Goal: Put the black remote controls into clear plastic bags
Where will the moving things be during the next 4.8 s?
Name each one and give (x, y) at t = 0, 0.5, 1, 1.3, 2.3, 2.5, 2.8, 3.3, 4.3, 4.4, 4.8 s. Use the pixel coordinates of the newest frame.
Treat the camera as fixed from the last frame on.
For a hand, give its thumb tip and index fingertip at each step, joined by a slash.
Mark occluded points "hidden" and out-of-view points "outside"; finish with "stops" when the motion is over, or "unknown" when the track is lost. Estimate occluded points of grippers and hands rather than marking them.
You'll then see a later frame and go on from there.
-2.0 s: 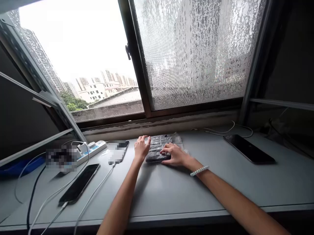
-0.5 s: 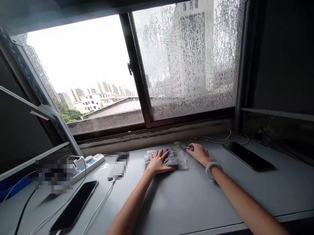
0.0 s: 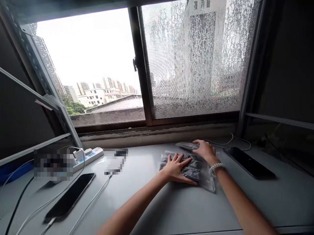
black remote control: (189, 146) (181, 143) (177, 145) (167, 160) (156, 162) (157, 163) (157, 161) (159, 161) (158, 156) (159, 156) (163, 147)
black remote control: (183, 176) (190, 173) (198, 170) stops
black remote control: (186, 168) (192, 165) (197, 163) (201, 161) stops
black remote control: (185, 161) (191, 158) (197, 156) (200, 154) stops
clear plastic bag: (187, 146) (180, 141) (172, 146) (164, 160) (156, 163) (158, 163) (159, 161) (161, 165) (164, 161) (165, 160) (160, 150)
clear plastic bag: (189, 178) (197, 175) (204, 172) stops
clear plastic bag: (192, 169) (197, 167) (202, 164) (206, 162) stops
clear plastic bag: (190, 161) (196, 159) (201, 156) (204, 155) stops
left hand: (195, 186)/(192, 158) (209, 169)/(208, 154) (180, 164)/(177, 155) (167, 165)/(168, 149) (163, 164)/(159, 158) (163, 165)/(159, 158) (163, 164)/(159, 157) (166, 167)/(163, 158) (163, 162)/(162, 153) (162, 161)/(161, 152) (152, 155)/(151, 148)
right hand: (195, 150)/(193, 143) (182, 145)/(183, 141) (178, 149)/(178, 143) (165, 166)/(165, 155) (177, 152)/(177, 153) (179, 153)/(177, 153) (176, 156)/(174, 156) (173, 153)/(175, 161) (171, 157)/(174, 159) (172, 157)/(174, 158) (179, 145)/(177, 145)

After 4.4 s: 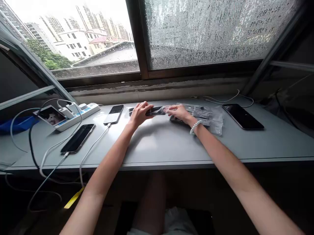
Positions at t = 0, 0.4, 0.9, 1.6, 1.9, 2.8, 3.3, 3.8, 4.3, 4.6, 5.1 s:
black remote control: (152, 111) (156, 103) (199, 95) (200, 99) stops
black remote control: (189, 121) (189, 121) (189, 121) (189, 121) (189, 121) (159, 121) (163, 120) (163, 119) (152, 109) (150, 111) (151, 113)
clear plastic bag: (155, 111) (149, 104) (151, 114) (147, 114) (146, 113) (147, 107) stops
clear plastic bag: (196, 123) (196, 123) (196, 123) (196, 123) (196, 123) (162, 122) (165, 120) (165, 120) (159, 106) (157, 110) (158, 113)
left hand: (154, 115)/(154, 107) (145, 110)/(143, 104) (149, 112)/(146, 115) (146, 111)/(145, 112) (145, 110)/(143, 108) (157, 111)/(158, 106) (167, 123)/(166, 114) (164, 125)/(165, 118) (158, 113)/(158, 103) (158, 115)/(159, 105) (162, 119)/(164, 108)
right hand: (164, 111)/(166, 113) (173, 99)/(171, 100) (217, 94)/(215, 94) (210, 97)/(211, 98) (209, 96)/(213, 92) (167, 125)/(161, 120) (171, 118)/(170, 121) (169, 118)/(166, 119) (178, 99)/(176, 101) (171, 110)/(170, 111) (172, 111)/(170, 115)

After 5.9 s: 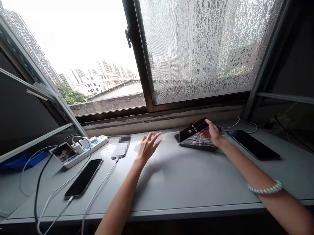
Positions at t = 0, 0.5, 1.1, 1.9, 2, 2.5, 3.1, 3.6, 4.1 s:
black remote control: (193, 129) (206, 124) (202, 128) stops
black remote control: (197, 144) (197, 144) (197, 144) (197, 144) (197, 144) (198, 144) (198, 147) (197, 144) (187, 134)
clear plastic bag: (157, 139) (164, 146) (164, 144) stops
clear plastic bag: (201, 144) (201, 144) (201, 144) (201, 144) (201, 144) (202, 145) (202, 149) (201, 146) (186, 133)
left hand: (160, 141)/(161, 134) (166, 151)/(165, 142) (164, 146)/(165, 147) (159, 148)/(163, 142) (159, 147)/(163, 142) (161, 147)/(163, 142) (160, 145)/(159, 137) (166, 150)/(160, 143) (167, 147)/(160, 129)
right hand: (205, 120)/(200, 123) (217, 118)/(219, 115) (205, 131)/(208, 124) (207, 133)/(205, 132) (204, 133)/(202, 132) (194, 139)/(197, 141) (191, 149)/(193, 145) (196, 148)/(193, 139) (188, 139)/(184, 132)

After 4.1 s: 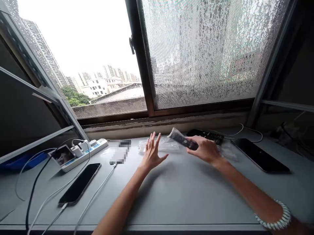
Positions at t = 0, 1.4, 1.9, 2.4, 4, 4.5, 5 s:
black remote control: (187, 143) (165, 151) (165, 152) (163, 151) (209, 131) (208, 136) (207, 141)
clear plastic bag: (186, 142) (171, 148) (171, 150) (169, 150) (158, 150) stops
left hand: (167, 154)/(160, 135) (170, 156)/(165, 148) (167, 156)/(170, 145) (163, 154)/(171, 144) (159, 147)/(158, 144) (163, 154)/(163, 147) (161, 154)/(159, 148)
right hand: (189, 147)/(185, 139) (190, 140)/(185, 146) (186, 146)/(182, 147) (182, 151)/(182, 152) (229, 128)/(223, 126) unknown

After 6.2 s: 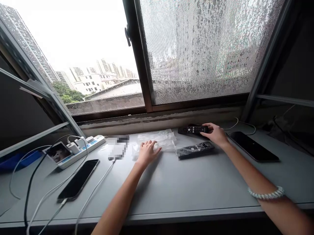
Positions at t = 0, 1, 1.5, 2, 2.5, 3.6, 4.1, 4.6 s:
clear plastic bag: (155, 149) (153, 149) (153, 149) (153, 149) (155, 147) (154, 146) (151, 143) (155, 139)
left hand: (161, 147)/(158, 144) (162, 148)/(160, 143) (163, 149)/(161, 143) (162, 147)/(160, 145) (163, 148)/(164, 139) (153, 148)/(159, 144) (155, 146)/(154, 138) (156, 140)/(158, 137)
right hand: (200, 133)/(202, 126) (198, 139)/(197, 134) (201, 138)/(200, 134) (192, 141)/(191, 138) (185, 152)/(182, 145) (185, 156)/(183, 148) stops

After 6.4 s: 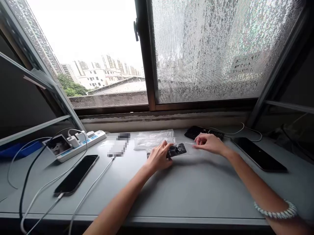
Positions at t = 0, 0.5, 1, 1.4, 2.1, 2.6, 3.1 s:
black remote control: (168, 151) (163, 152) (163, 151) (164, 151) (178, 135) (199, 131) (186, 142)
clear plastic bag: (176, 150) (170, 149) (171, 148) (171, 149) (166, 139) (155, 142) (155, 148)
left hand: (170, 160)/(173, 145) (172, 155)/(170, 145) (177, 156)/(172, 143) (179, 155)/(174, 143) (166, 146)/(162, 137) (157, 140)/(154, 144) (163, 145)/(157, 150)
right hand: (192, 147)/(198, 147) (187, 144)/(184, 145) (188, 140)/(185, 150) (186, 146)/(186, 153) (197, 130)/(192, 133) (212, 125)/(213, 122) (190, 149)/(191, 141)

